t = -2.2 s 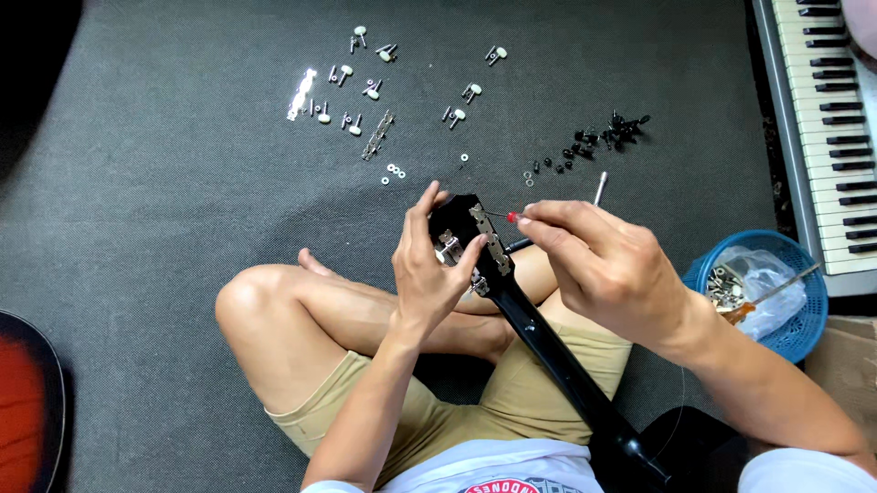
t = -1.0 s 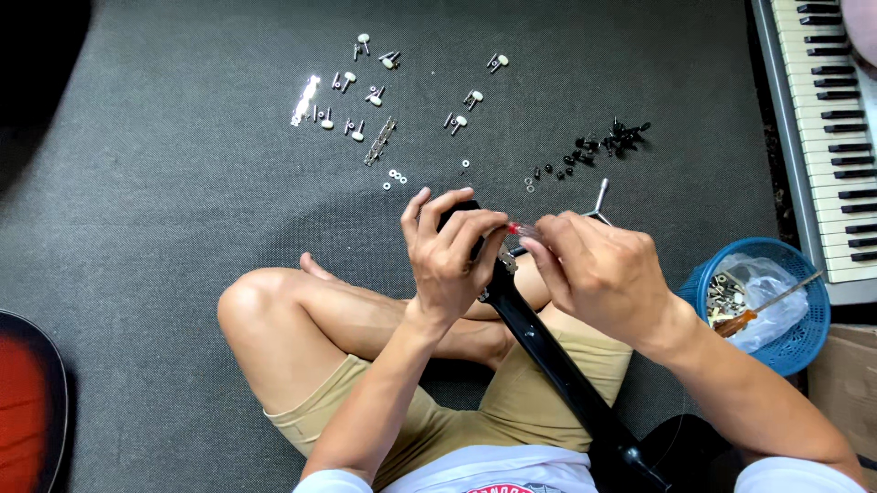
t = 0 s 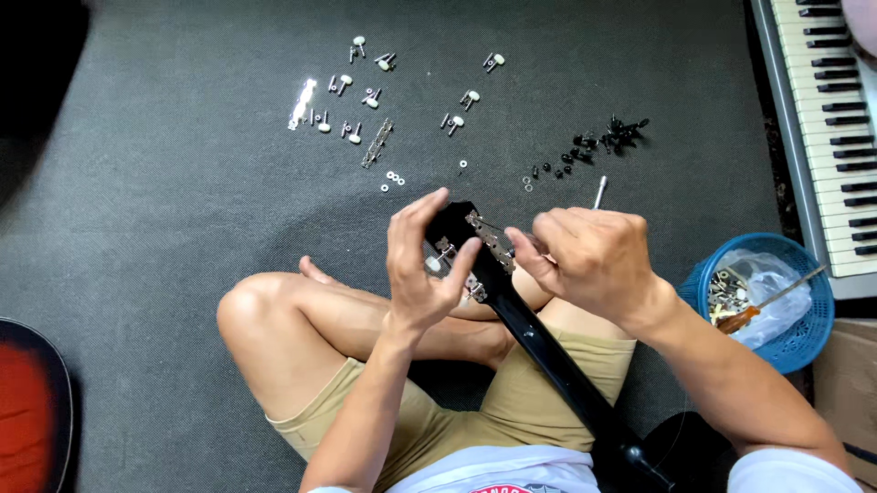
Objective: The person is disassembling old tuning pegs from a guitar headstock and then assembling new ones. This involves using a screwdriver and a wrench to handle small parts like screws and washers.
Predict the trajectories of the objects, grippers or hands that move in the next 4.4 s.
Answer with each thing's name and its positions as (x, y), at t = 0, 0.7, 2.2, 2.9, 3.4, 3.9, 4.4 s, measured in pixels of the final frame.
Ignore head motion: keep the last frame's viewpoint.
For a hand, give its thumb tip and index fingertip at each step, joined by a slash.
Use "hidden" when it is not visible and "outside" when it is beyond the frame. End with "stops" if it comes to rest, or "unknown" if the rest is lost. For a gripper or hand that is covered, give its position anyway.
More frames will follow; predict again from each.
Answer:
black guitar: (555, 360) (544, 357) (540, 352) (574, 360) stops
small red-handled screwdriver: (515, 237) hidden hidden (604, 300) (595, 328) (580, 325) (524, 332)
tiny metal screw: hidden hidden hidden (502, 319) (499, 333) (485, 319) (484, 320)
left hand: (473, 240)/(443, 194) (406, 211)/(412, 216) (413, 218)/(417, 220) (477, 307)/(482, 313) (483, 330)/(486, 335) (473, 320)/(475, 323) (478, 322)/(480, 328)
right hand: (516, 235)/(553, 253) (491, 165)/(487, 161) (427, 211)/(426, 212) (691, 299)/(637, 297) (690, 338)/(633, 327) (627, 341)/(593, 330) (547, 347)/(497, 323)

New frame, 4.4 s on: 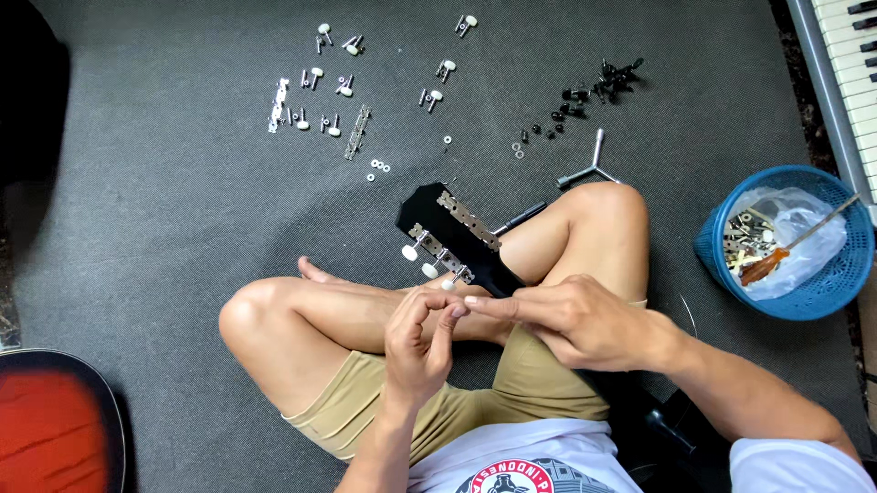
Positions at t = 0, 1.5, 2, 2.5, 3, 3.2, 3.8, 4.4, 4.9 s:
small red-handled screwdriver: (504, 310) (536, 258) (534, 260) (530, 257) (513, 256) (511, 257) (511, 260) (511, 263) (527, 273)
tiny metal screw: (462, 301) (499, 248) (497, 250) (496, 247) (500, 250) (501, 251) hidden hidden (497, 253)
left hand: (455, 305)/(459, 310) (496, 236)/(394, 213) (492, 238)/(395, 214) (491, 240)/(392, 214) (486, 253)/(379, 232) (495, 265)/(398, 248) (496, 264)/(499, 268) (506, 261)/(501, 258) (473, 296)/(467, 290)
right hand: (532, 322)/(473, 304) (551, 273)/(513, 250) (548, 274)/(509, 251) (547, 267)/(507, 248) (538, 273)/(532, 263) (541, 284)/(527, 262) (532, 278)/(510, 252) (541, 282)/(530, 276) (548, 287)/(533, 274)

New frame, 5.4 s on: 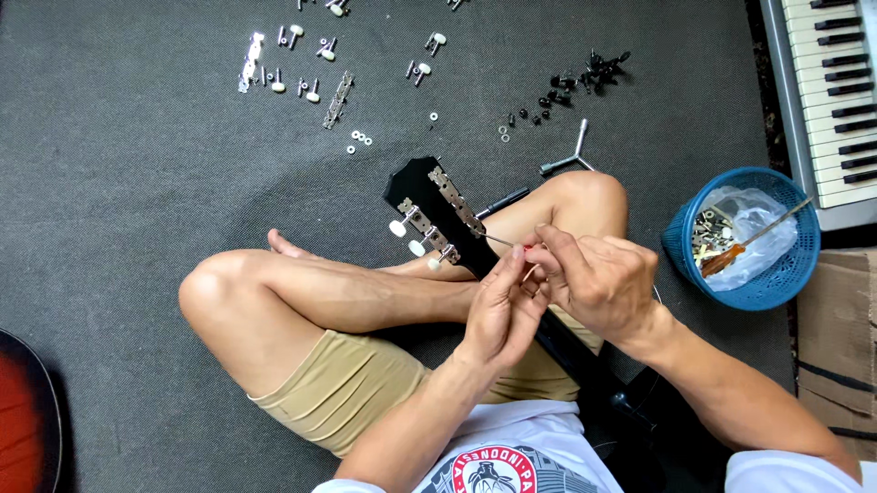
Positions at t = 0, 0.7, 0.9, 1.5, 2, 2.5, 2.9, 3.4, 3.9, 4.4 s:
black guitar: (548, 326) (548, 326) (548, 326) (530, 324) (524, 325) stops
small red-handled screwdriver: (523, 249) (521, 247) (519, 245) (513, 243) (506, 244) (511, 242) (508, 245) (511, 245) (521, 242) (510, 246)
left hand: (520, 247)/(533, 237) (525, 247)/(537, 244) (519, 249)/(536, 249) (482, 240)/(468, 234) (481, 238)/(469, 229) stops
right hand: (536, 256)/(537, 228) (529, 268)/(539, 249) (540, 258)/(534, 251) (538, 249)/(538, 251) (530, 253)/(535, 256) (531, 255)/(535, 255) (529, 260)/(531, 253) (514, 250)/(538, 244) (526, 247)/(551, 243) (519, 254)/(533, 247)

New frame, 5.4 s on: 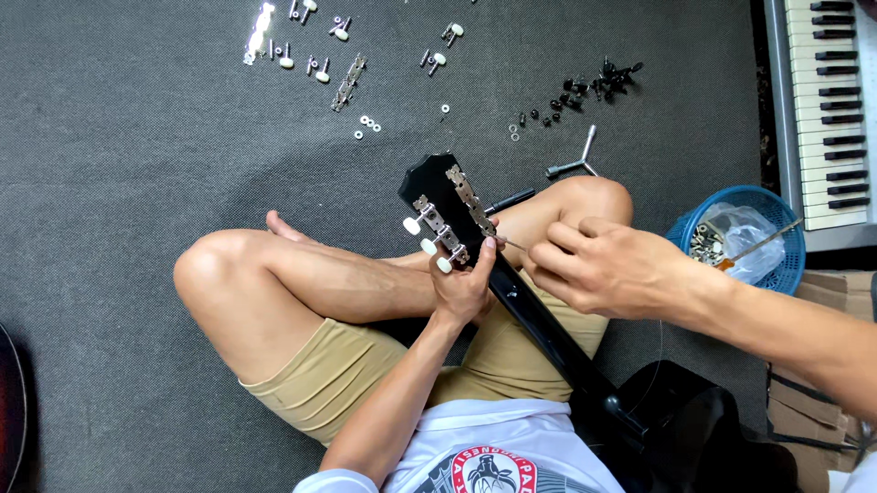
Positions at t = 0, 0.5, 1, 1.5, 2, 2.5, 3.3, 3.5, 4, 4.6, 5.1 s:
black guitar: (541, 327) (541, 324) (543, 326) (542, 321) (535, 309) (520, 307) (513, 312) (513, 309) (519, 304) (518, 309) (527, 302)
small red-handled screwdriver: (523, 249) (510, 244) (538, 232) (516, 155) hidden hidden hidden hidden hidden hidden hidden
tiny metal screw: hidden hidden hidden hidden (457, 142) (452, 144) (431, 160) (423, 168) (424, 164) (393, 154) (401, 153)
left hand: (493, 236)/(495, 231) (493, 234)/(491, 227) (495, 234)/(495, 229) (493, 236)/(485, 229) (423, 260)/(425, 237) (413, 192)/(412, 167) (361, 199)/(358, 189) (394, 183)/(391, 176) (393, 166)/(395, 167) (370, 161)/(375, 163) (392, 155)/(394, 159)
right hand: (547, 273)/(545, 264) (546, 267)/(530, 253) (540, 236)/(533, 233) (540, 171)/(526, 159) (478, 133)/(472, 127) (456, 145)/(448, 137) (433, 161)/(430, 164) (425, 168)/(422, 172) (422, 170)/(422, 170) (432, 163)/(401, 148) (431, 165)/(404, 151)

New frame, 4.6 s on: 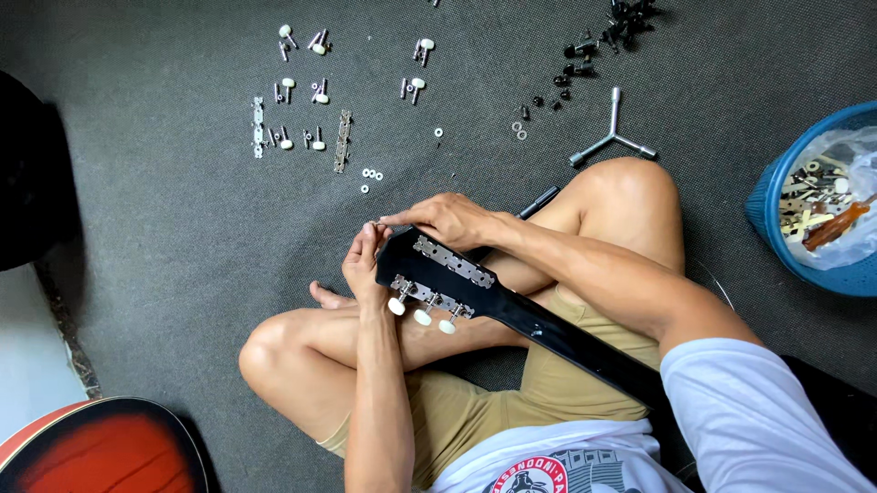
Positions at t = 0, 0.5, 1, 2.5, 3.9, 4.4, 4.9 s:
black guitar: (556, 336) (557, 333) (560, 336) (571, 366) (536, 410) (529, 420) (524, 444)
small red-handled screwdriver: hidden hidden hidden (484, 289) (470, 325) (478, 326) (480, 343)
tiny metal screw: (378, 222) (382, 222) hidden (466, 285) (462, 291) hidden hidden
left hand: (367, 227)/(374, 225) (380, 220)/(385, 221) (390, 223)/(396, 225) (424, 244)/(429, 232) (456, 290)/(448, 292) (462, 303)/(454, 299) (482, 347)/(486, 324)
right hand: (415, 221)/(379, 219) (414, 224)/(384, 219) (427, 227)/(399, 219) (520, 305)/(511, 289) (492, 334)/(466, 330) (498, 336)/(494, 332) (474, 373)/(468, 360)

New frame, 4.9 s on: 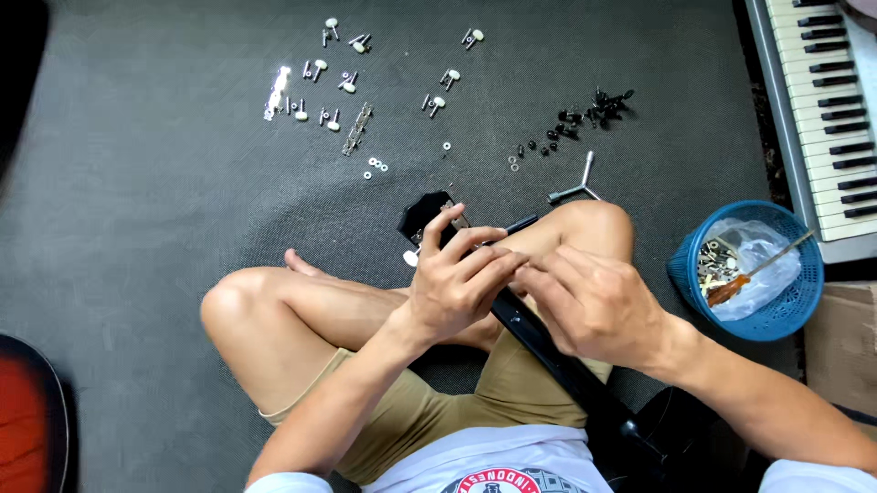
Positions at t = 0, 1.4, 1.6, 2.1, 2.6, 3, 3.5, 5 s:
small red-handled screwdriver: (523, 266) (523, 269) (524, 264) (512, 260) (509, 265) (504, 258) (500, 260) (496, 259)
left hand: (522, 272)/(522, 260) (535, 278)/(531, 256) (531, 274)/(529, 257) (511, 266)/(504, 240) (480, 257)/(456, 257) stops
right hand: (520, 285)/(516, 274) (530, 277)/(540, 269) (534, 277)/(521, 258) (532, 276)/(526, 264) (536, 283)/(530, 276) (527, 277)/(527, 267) (518, 271)/(528, 267) (525, 285)/(520, 273)

